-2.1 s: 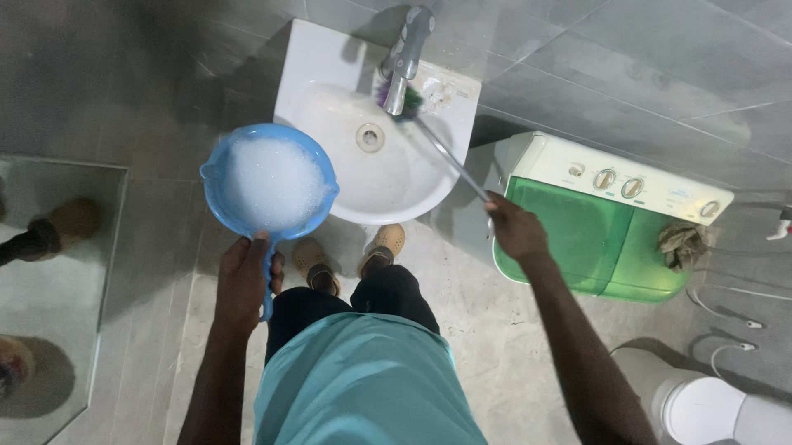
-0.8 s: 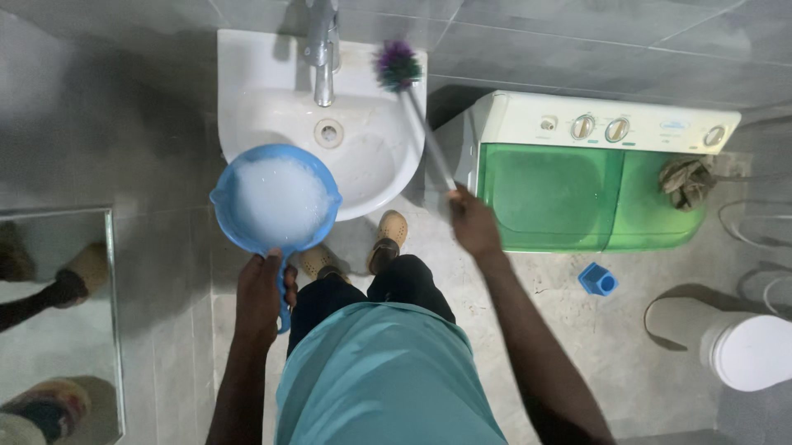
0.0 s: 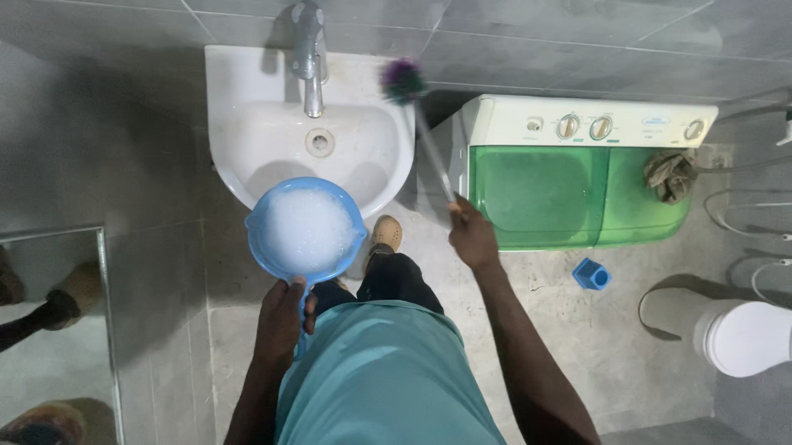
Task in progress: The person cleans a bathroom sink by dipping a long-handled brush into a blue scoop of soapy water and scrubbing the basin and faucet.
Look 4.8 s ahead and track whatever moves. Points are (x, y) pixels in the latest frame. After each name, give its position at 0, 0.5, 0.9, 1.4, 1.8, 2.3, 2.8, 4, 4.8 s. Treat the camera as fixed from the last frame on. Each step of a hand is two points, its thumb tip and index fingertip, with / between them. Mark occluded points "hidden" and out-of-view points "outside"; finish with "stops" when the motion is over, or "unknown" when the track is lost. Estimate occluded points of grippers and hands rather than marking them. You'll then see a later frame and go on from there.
blue plastic scoop: (306, 231) (297, 232) (293, 231) (300, 227) (300, 205) (298, 203) (291, 212) stops
long-handled brush with purple and green bristles: (428, 142) (437, 141) (437, 133) (429, 129) (435, 141) (411, 151) (407, 151) (419, 146) (416, 152)
left hand: (300, 278)/(311, 289) (294, 280)/(305, 291) (289, 281)/(301, 292) (295, 275)/(305, 285) (294, 252)/(303, 265) (297, 251)/(307, 261) (294, 259)/(305, 269) stops
right hand: (450, 203)/(452, 191) (458, 204)/(461, 174) (446, 194)/(448, 162) (447, 194)/(446, 165) (453, 201)/(457, 175) (442, 213)/(440, 186) (438, 210)/(437, 182) (440, 205)/(440, 178) (438, 214)/(438, 186)

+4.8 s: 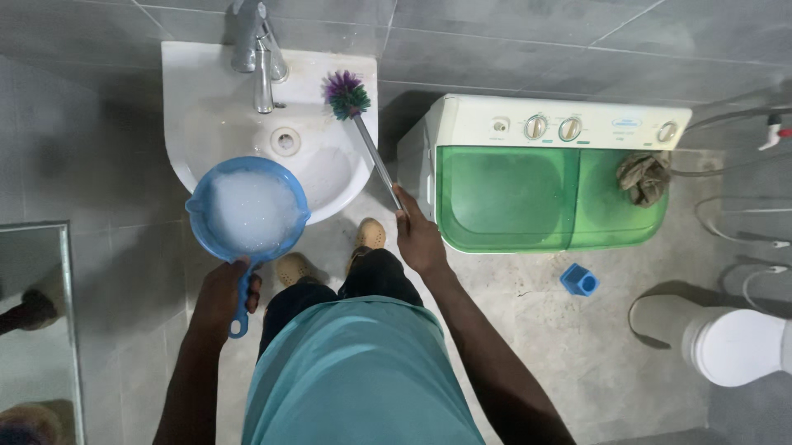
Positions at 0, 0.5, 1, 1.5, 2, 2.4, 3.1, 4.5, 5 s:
blue plastic scoop: (249, 210) (251, 204) (267, 199) (237, 180) (228, 172) (245, 171) (242, 166) (237, 162) (218, 151)
long-handled brush with purple and green bristles: (374, 152) (375, 151) (359, 157) (340, 152) (354, 140) (335, 159) (333, 138) (338, 143) (327, 150)
left hand: (243, 258)/(258, 271) (232, 250)/(241, 268) (229, 233)/(233, 253) (203, 220)/(210, 237) (196, 217)/(206, 234) (208, 202)/(210, 220) (199, 195)/(199, 215) (209, 204)/(216, 216) (192, 199)/(198, 209)
right hand: (398, 214)/(399, 186) (394, 219)/(400, 188) (357, 221)/(369, 198) (343, 219)/(355, 189) (358, 202)/(368, 175) (335, 226)/(350, 199) (324, 201)/(341, 179) (347, 206)/(359, 181) (338, 214)/(349, 190)

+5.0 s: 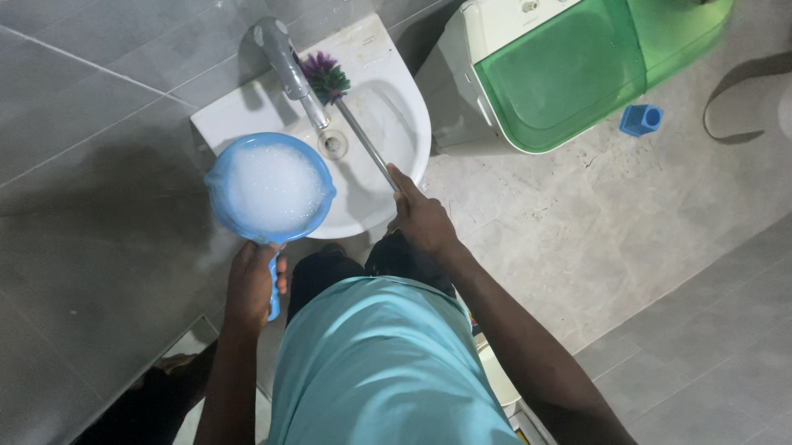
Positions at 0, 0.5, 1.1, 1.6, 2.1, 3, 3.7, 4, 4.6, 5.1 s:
blue plastic scoop: (271, 189) (272, 197) (294, 169) (293, 73) (264, 68) (254, 214) (269, 211) (277, 207) stops
long-handled brush with purple and green bristles: (361, 136) (357, 124) (387, 114) (387, 112) (388, 103) (385, 112) (400, 125) (375, 138) (406, 203) (407, 156)
left hand: (276, 243)/(283, 249) (276, 250)/(284, 256) (286, 249)/(290, 255) (288, 135)/(296, 141) (267, 164)/(271, 172) (265, 267)/(274, 277) (277, 265)/(285, 273) (280, 261)/(288, 270) stops
right hand: (401, 192)/(398, 164) (394, 186)/(392, 153) (416, 175)/(413, 146) (414, 166)/(409, 133) (410, 164)/(408, 132) (412, 173)/(411, 137) (428, 180)/(428, 149) (411, 194)/(409, 160) (437, 236)/(426, 215) (433, 173)/(434, 177)

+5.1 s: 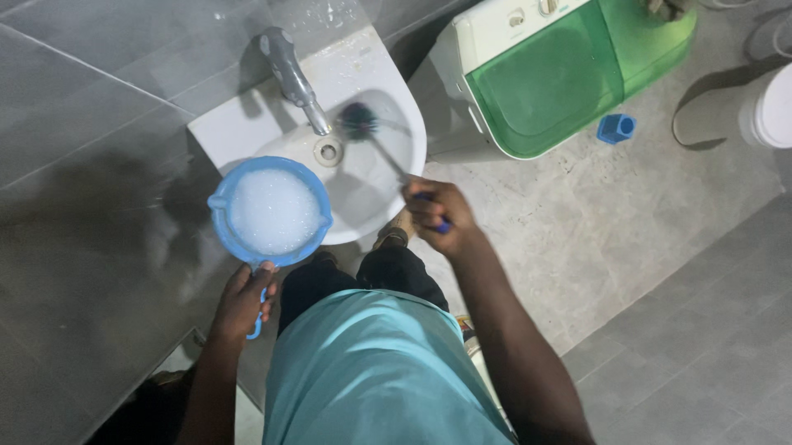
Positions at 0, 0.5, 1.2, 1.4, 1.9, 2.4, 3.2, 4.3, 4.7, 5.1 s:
blue plastic scoop: (270, 213) (276, 210) (268, 209) (266, 210) (268, 212) (268, 214) (265, 212) (257, 211) (219, 214) (219, 216)
long-handled brush with purple and green bristles: (394, 164) (391, 162) (396, 202) (397, 198) (389, 183) (358, 205) (369, 218) (370, 215) (397, 175) (419, 179)
left hand: (270, 265)/(278, 274) (271, 264)/(275, 276) (264, 259)/(265, 274) (261, 260)/(262, 278) (259, 260)/(266, 276) (260, 264)/(266, 279) (260, 258)/(268, 273) (254, 262)/(260, 276) (231, 270)/(239, 280) (232, 271)/(242, 282)
right hand: (419, 181)/(420, 185) (409, 177)/(408, 181) (422, 244)/(414, 218) (419, 245)/(412, 216) (402, 238)/(398, 226) (380, 256)/(382, 230) (415, 249)/(407, 222) (406, 253)/(399, 235) (420, 228)/(410, 205) (443, 229)/(434, 206)

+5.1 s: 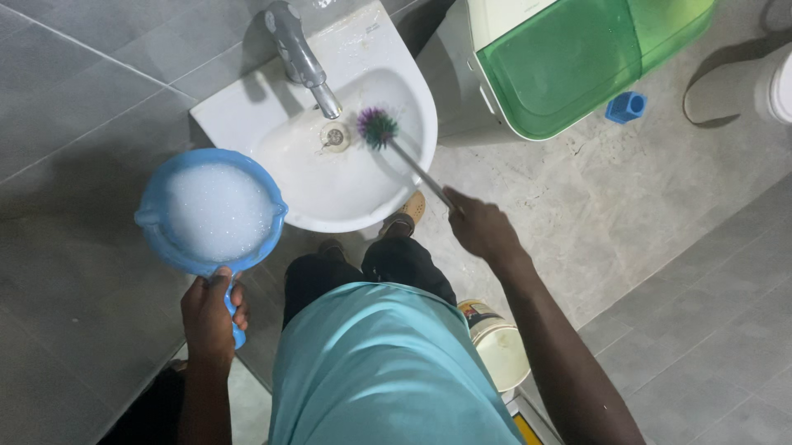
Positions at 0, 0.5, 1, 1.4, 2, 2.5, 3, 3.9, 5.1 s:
blue plastic scoop: (212, 213) (217, 213) (214, 216) (220, 211) (259, 198) (300, 175) (248, 200) (240, 214) (249, 211)
long-handled brush with purple and green bristles: (417, 169) (418, 175) (413, 175) (347, 224) (404, 187) (412, 182) (418, 172) (420, 134) (443, 144)
left hand: (227, 270)/(238, 280) (232, 270)/(241, 279) (230, 271)/(241, 281) (238, 274)/(242, 282) (264, 262)/(259, 272) (303, 240)/(297, 243) (267, 257)/(269, 266) (258, 268)/(260, 278) (259, 267)/(263, 277)
right hand: (443, 221)/(433, 198) (454, 219)/(444, 200) (448, 228)/(438, 205) (407, 269)/(397, 247) (429, 248)/(413, 220) (435, 226)/(433, 213) (449, 218)/(447, 196) (458, 180)/(461, 184) (484, 174)/(494, 181)

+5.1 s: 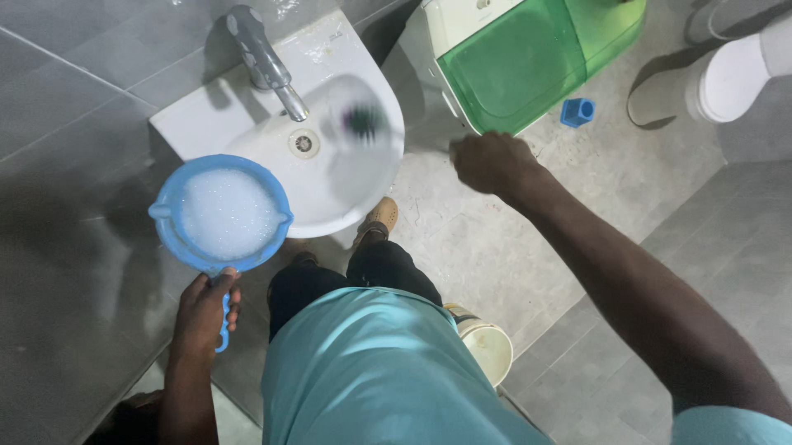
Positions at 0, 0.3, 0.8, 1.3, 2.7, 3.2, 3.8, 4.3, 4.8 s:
blue plastic scoop: (223, 214) (221, 218) (225, 220) (228, 221) (180, 207) (179, 207) (178, 207) (174, 213) (155, 206)
long-handled brush with purple and green bristles: (416, 140) (374, 206) (375, 152) (366, 152) (306, 196) (309, 196) (344, 184) (311, 203) (332, 218)
left hand: (235, 270)/(240, 281) (234, 273)/(239, 282) (234, 276)/(237, 287) (234, 276)/(238, 288) (202, 269)/(211, 275) (200, 270)/(210, 275) (198, 272)/(208, 277) (198, 275)/(205, 279) (181, 276)/(191, 277)
right hand: (456, 167)/(466, 174) (429, 215)/(417, 203) (414, 200)/(395, 172) (392, 152)/(382, 151) (333, 238)/(320, 225) (339, 244)/(322, 232) (361, 225)/(347, 212) (336, 237)/(325, 228) (345, 255)/(337, 240)

